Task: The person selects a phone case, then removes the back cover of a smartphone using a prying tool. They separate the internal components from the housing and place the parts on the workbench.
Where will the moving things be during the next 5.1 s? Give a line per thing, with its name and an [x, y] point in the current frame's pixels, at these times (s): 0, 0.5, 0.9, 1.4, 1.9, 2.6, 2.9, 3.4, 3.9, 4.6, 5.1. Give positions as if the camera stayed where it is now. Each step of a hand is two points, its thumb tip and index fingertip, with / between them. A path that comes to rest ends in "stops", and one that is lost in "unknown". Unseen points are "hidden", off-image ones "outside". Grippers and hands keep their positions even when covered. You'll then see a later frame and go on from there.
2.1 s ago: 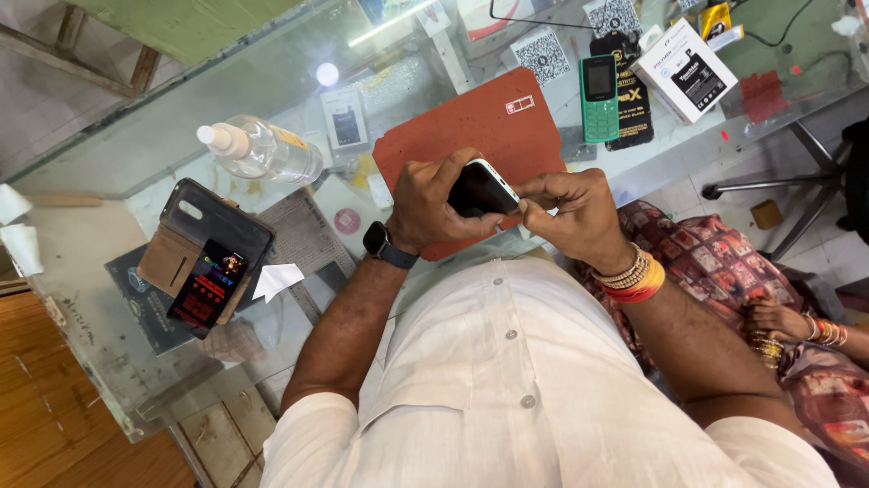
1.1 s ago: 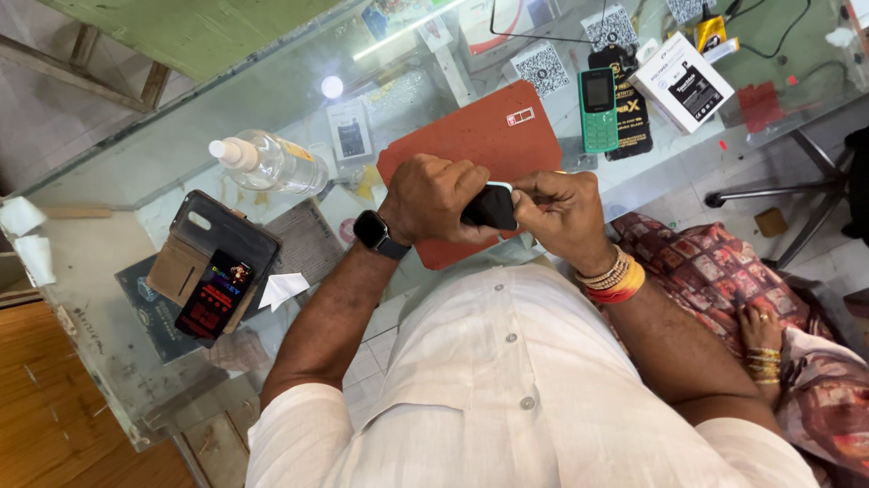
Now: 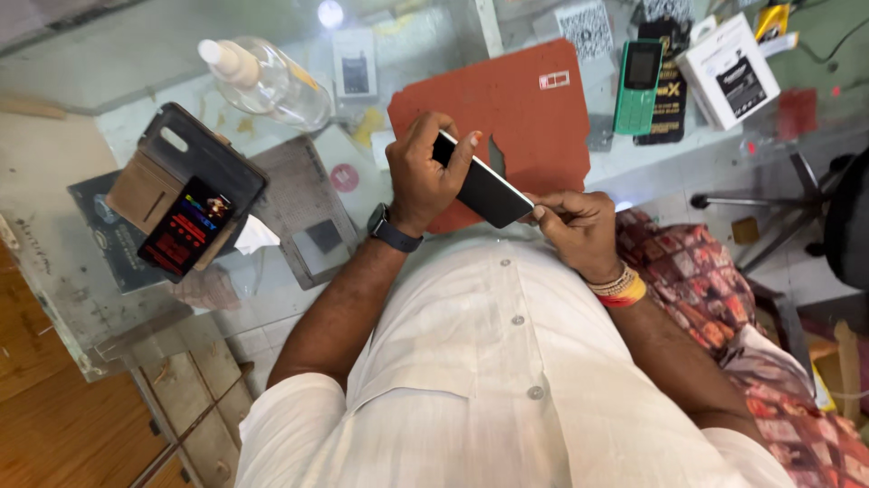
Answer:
black smartphone body: [482, 183] [487, 210] [493, 220] [487, 218] [491, 224] [515, 128] [497, 130] [489, 146] [499, 135] [501, 135] [492, 152]
white phone back cover: [490, 169] [499, 203] [507, 213] [507, 211] [513, 222] [518, 111] [502, 111] [479, 131] [488, 105] [494, 106] [488, 127]
left hand: [477, 131]/[453, 133] [493, 161]/[471, 158] [514, 169]/[492, 169] [515, 153]/[489, 161] [512, 148]/[493, 158] [482, 130]/[494, 109] [456, 132]/[464, 111] [467, 134]/[472, 111] [474, 140]/[477, 113] [468, 139]/[472, 122] [455, 153]/[461, 135]
right hand: [540, 208]/[527, 202] [534, 243]/[521, 238] [520, 242]/[518, 246] [516, 232]/[510, 226] [515, 199]/[513, 190] [527, 119]/[523, 100] [469, 135]/[479, 96] [495, 128]/[498, 56] [481, 165]/[515, 58] [462, 157]/[513, 62] [453, 161]/[507, 78]

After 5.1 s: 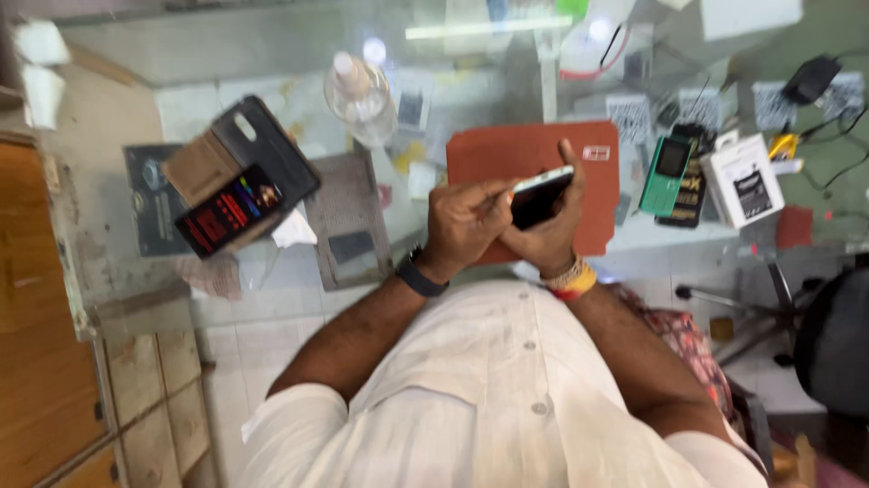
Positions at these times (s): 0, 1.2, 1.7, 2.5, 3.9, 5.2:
black smartphone body: [539, 201] [520, 223] [517, 224] [506, 220] [548, 206] [556, 227]
white phone back cover: [540, 179] [520, 207] [517, 209] [505, 209] [533, 182] [480, 148]
left hand: [509, 195]/[517, 180] [484, 223]/[494, 203] [481, 224]/[489, 205] [466, 222]/[474, 211] [509, 203]/[512, 182] [471, 107]/[468, 77]
right hand: [498, 202]/[565, 142] [481, 222]/[547, 164] [483, 221]/[545, 168] [475, 226]/[526, 158] [512, 230]/[585, 177] [551, 255]/[600, 202]

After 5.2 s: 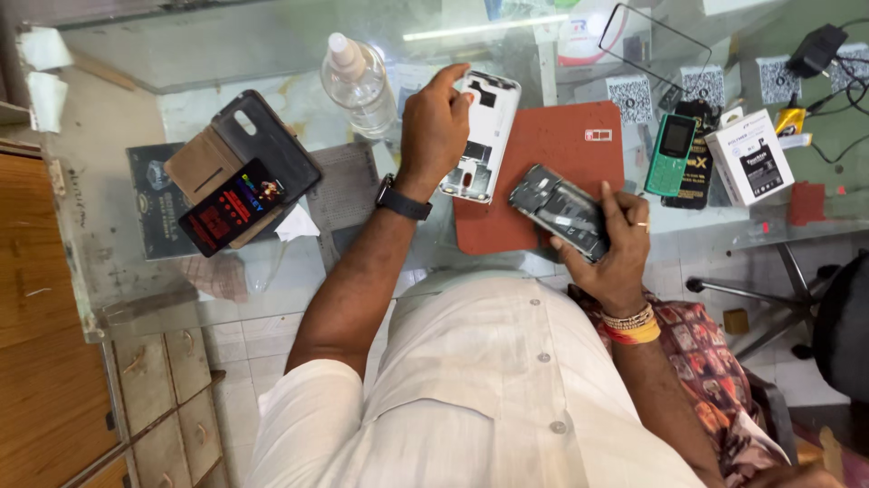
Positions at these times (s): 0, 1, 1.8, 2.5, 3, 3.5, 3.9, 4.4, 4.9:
black smartphone body: [561, 211] [564, 177] stops
white phone back cover: [481, 136] [433, 199] [421, 196] stops
left hand: [469, 92]/[466, 63] [442, 264]/[434, 249] [430, 271]/[419, 264] [648, 391]/[657, 385] [638, 408]/[642, 406] [612, 398]/[616, 401] [604, 416]/[604, 420] outside outside
right hand: [556, 239]/[604, 181] [466, 202]/[469, 194] [572, 318]/[572, 311] [623, 368]/[613, 375] [615, 376]/[612, 388] [600, 382]/[594, 392] [598, 400]/[591, 414] outside outside

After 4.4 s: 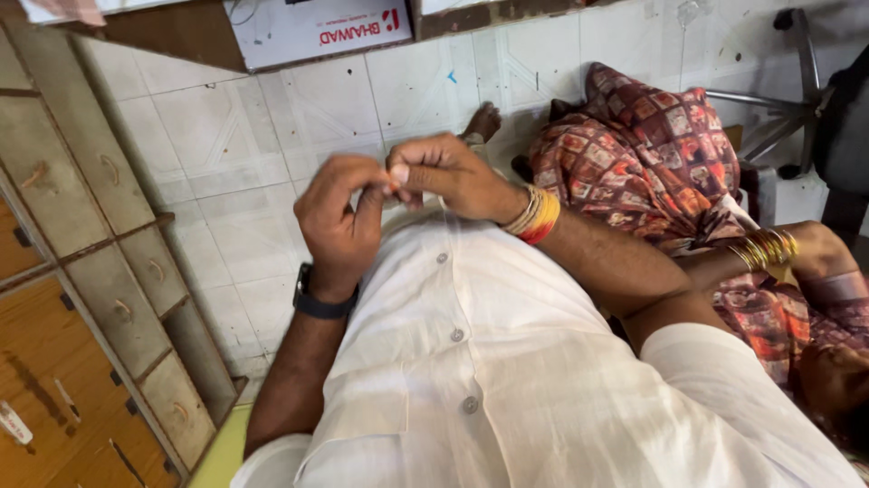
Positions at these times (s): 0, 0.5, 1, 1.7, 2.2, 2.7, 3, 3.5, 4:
left hand: [387, 171]/[383, 172] [335, 250]/[337, 241] [380, 237]/[388, 239] [410, 270]/[397, 269] [349, 285]/[348, 280] [363, 183]/[370, 186] [388, 63]/[381, 66] outside outside
right hand: [396, 171]/[398, 195] [343, 245]/[340, 264] [384, 250]/[388, 268] [399, 283]/[399, 283] [351, 280]/[367, 289] [397, 203]/[406, 207] outside outside outside

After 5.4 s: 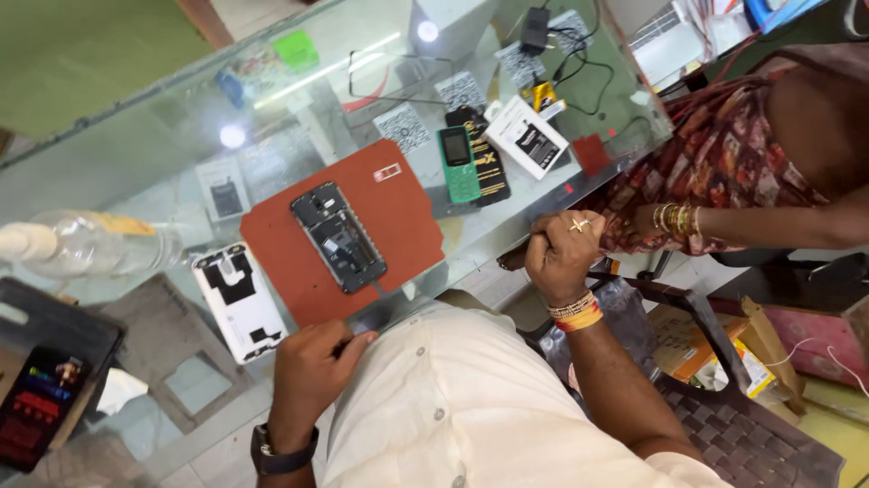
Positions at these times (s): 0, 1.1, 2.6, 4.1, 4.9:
white battery box: [525, 137] [497, 153] stops
left hand: [366, 339]/[342, 348] [445, 338]/[437, 317] [393, 318]/[386, 326] [378, 396]/[359, 397] [389, 468]/[377, 453]
right hand: [543, 228]/[538, 232] [496, 220]/[527, 192] [498, 130]/[507, 111] [437, 195]/[450, 185] [422, 402]/[422, 380]

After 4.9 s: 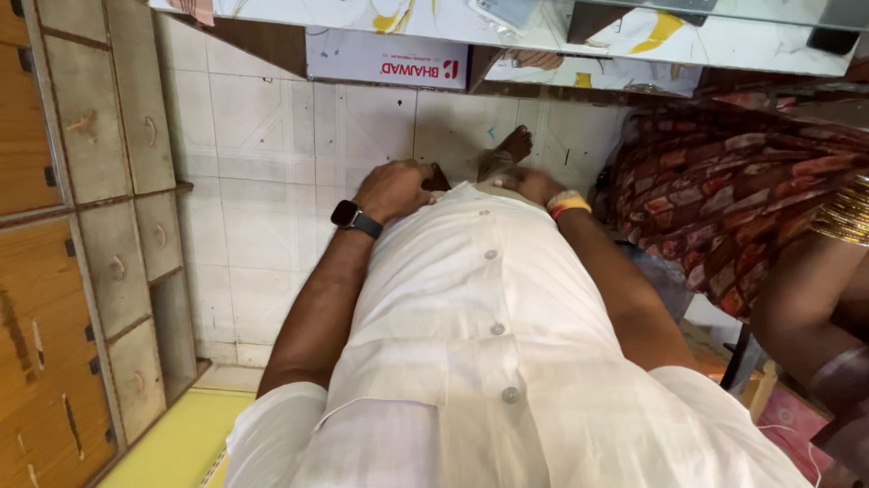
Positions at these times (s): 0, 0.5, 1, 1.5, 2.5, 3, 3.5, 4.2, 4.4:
left hand: [432, 199]/[427, 181] [468, 206]/[468, 203] [558, 166]/[563, 162] [693, 100]/[695, 90] [731, 31]/[726, 24] [753, 21]/[756, 12] outside outside outside
right hand: [487, 181]/[495, 170] [548, 180]/[556, 175] [678, 126]/[674, 128] outside/[866, 92] outside outside outside outside outside

